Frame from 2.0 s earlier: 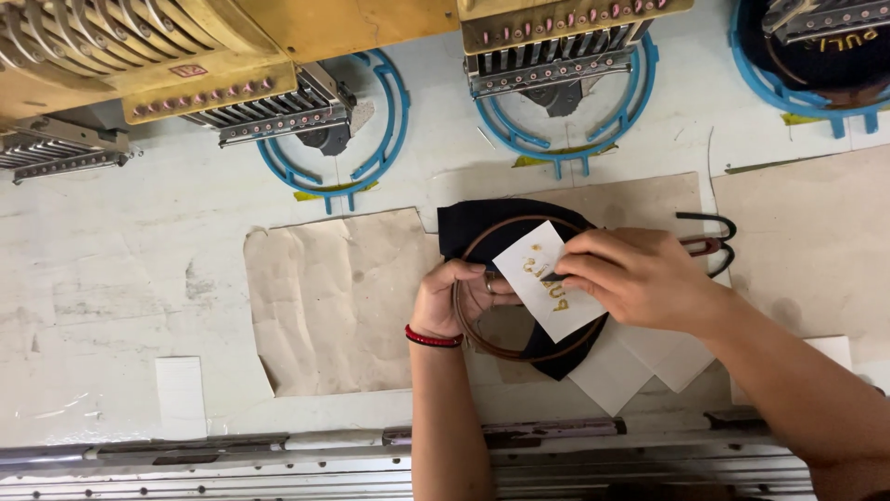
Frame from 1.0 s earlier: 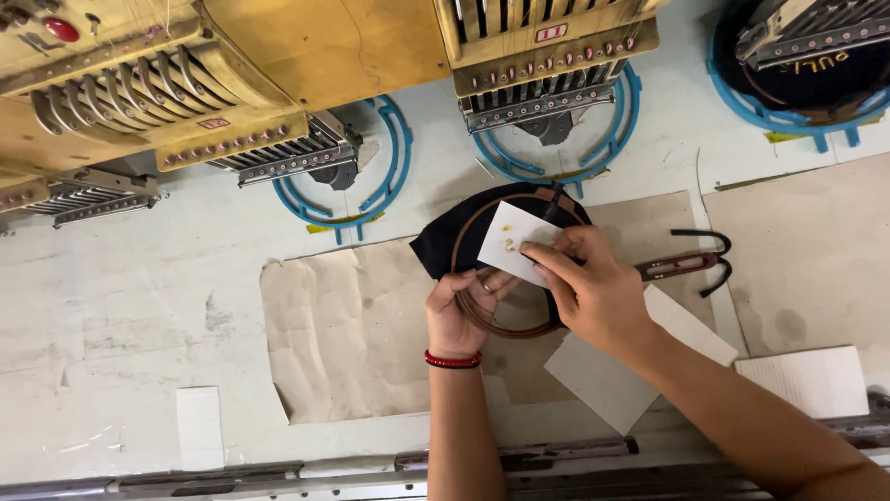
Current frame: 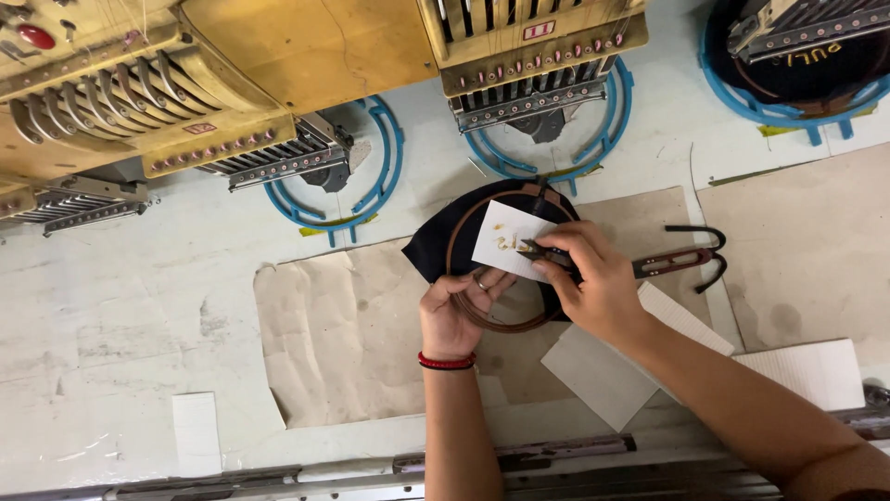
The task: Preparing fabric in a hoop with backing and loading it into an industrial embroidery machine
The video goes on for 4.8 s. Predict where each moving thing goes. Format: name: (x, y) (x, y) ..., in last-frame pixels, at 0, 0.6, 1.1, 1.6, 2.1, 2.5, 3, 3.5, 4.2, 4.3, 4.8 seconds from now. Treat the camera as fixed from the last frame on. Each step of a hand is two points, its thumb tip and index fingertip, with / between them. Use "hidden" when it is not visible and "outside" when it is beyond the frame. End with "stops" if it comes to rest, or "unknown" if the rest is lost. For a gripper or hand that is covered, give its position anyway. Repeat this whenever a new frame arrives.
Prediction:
brown embroidery hoop with dark fabric and white backing: (513, 259) (518, 265) (510, 266) (521, 268) (523, 272) (524, 277) (532, 304) (536, 297) (504, 262) (506, 262) (523, 263)
blue-handled thread snips: (553, 255) (559, 261) (572, 253) (552, 261) (568, 254) (564, 264) (578, 291) (614, 230) (597, 295) (602, 286) (682, 321)
left hand: (467, 281)/(491, 254) (470, 281)/(492, 262) (458, 282)/(479, 262) (479, 283)/(484, 237) (472, 287)/(492, 259) (468, 285)/(486, 284) (486, 271)/(483, 263) (463, 269)/(462, 244) (426, 257)/(419, 230) (432, 263)/(424, 241) (519, 93)/(532, 87)
right hand: (537, 256)/(542, 242) (545, 258)/(550, 249) (556, 252)/(556, 244) (541, 262)/(543, 250) (554, 252)/(553, 243) (547, 262)/(546, 250) (550, 276)/(557, 285) (581, 221)/(574, 204) (560, 296)/(545, 273) (567, 281)/(553, 260) (643, 326)/(626, 303)

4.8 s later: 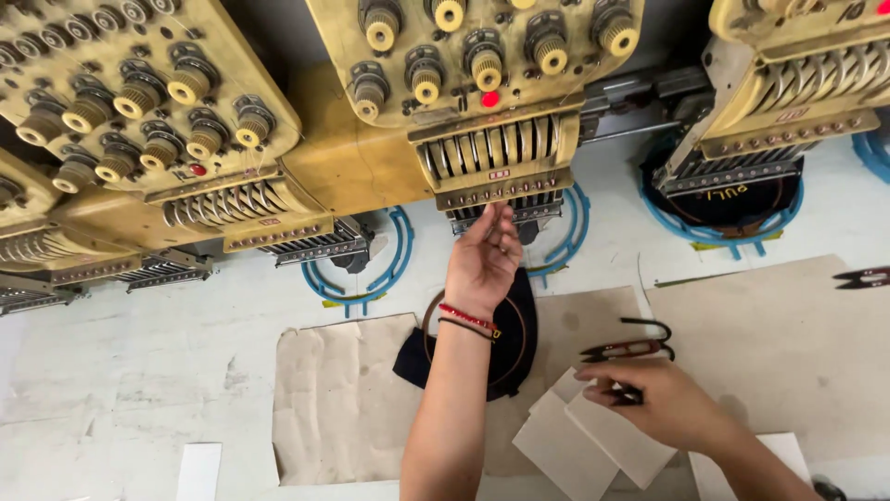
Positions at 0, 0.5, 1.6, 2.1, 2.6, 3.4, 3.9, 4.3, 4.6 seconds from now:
blue-handled thread snips: (623, 395) (631, 399) (609, 363) (584, 325) (568, 486) (572, 250) (582, 452) (575, 326) (568, 323)
left hand: (491, 210)/(501, 207) (490, 206)/(488, 211) (494, 224)/(495, 227) (559, 377)/(559, 380) (534, 313)/(531, 316) (552, 317)/(550, 318) (535, 312)/(535, 312) (537, 307)/(535, 306) (536, 304)/(536, 305)
right hand: (592, 398)/(578, 377) (604, 401)/(589, 383) (583, 357)/(568, 354) (556, 315)/(526, 304) (557, 478)/(548, 458) (531, 247)/(518, 232) (580, 445)/(552, 435) (565, 331)/(557, 312) (556, 323)/(549, 311)

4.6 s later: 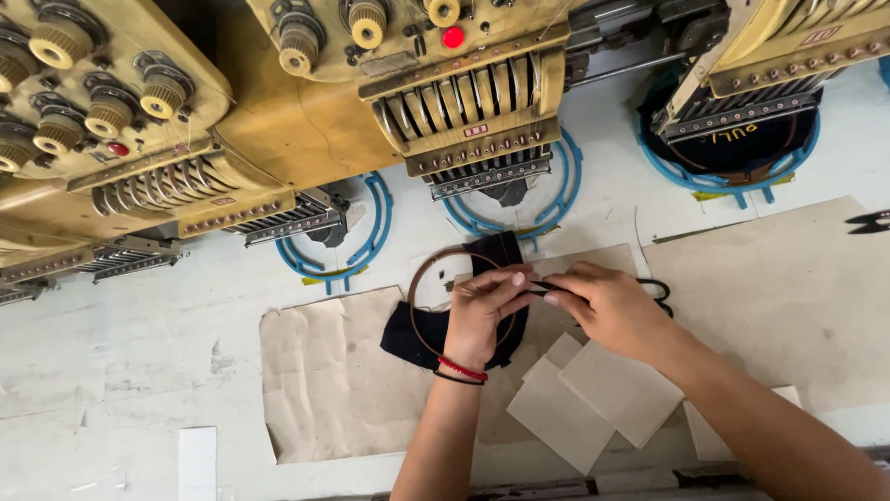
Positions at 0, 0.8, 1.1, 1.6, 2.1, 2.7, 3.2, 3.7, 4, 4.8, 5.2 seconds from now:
blue-handled thread snips: (560, 291) (591, 332) stops
left hand: (526, 274)/(527, 274) (524, 272)/(524, 268) (471, 186)/(484, 175) (469, 172)/(486, 165) (471, 167)/(485, 164) (472, 167)/(481, 173) (489, 227)/(497, 233) (491, 187)/(498, 187) (489, 186)/(496, 187) (487, 219)/(492, 215) (481, 209)/(490, 192)
right hand: (548, 293)/(540, 279) (525, 265)/(512, 258) (491, 162)/(495, 161) (484, 157)/(491, 165) (491, 160)/(498, 169) (489, 167)/(478, 167) (495, 238)/(493, 230) (500, 171)/(499, 172) (499, 169)/(501, 170) (493, 206)/(491, 208) (505, 201)/(505, 199)

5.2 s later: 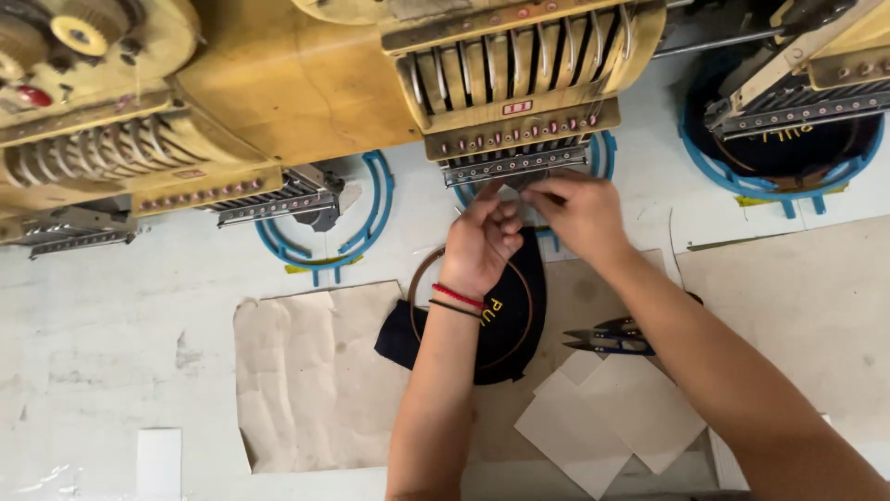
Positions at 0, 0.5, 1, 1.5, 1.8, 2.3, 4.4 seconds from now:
brown embroidery hoop with dark fabric and white backing: (473, 306) (473, 306) (473, 306) (473, 306) (473, 306) (473, 306) (456, 284)
left hand: (496, 198)/(505, 178) (502, 193)/(505, 182) (499, 193)/(501, 182) (498, 191)/(501, 181) (498, 190)/(500, 182) (498, 189)/(500, 183) (444, 292)/(433, 267)

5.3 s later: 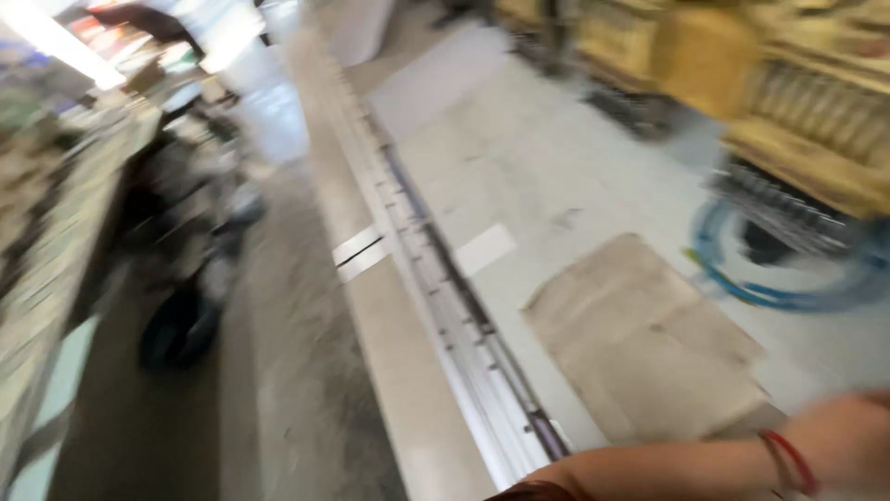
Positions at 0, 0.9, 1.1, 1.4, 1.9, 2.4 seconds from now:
left hand: (886, 452)/(871, 446) outside outside outside outside outside
right hand: (854, 295)/(867, 297) outside outside outside outside outside

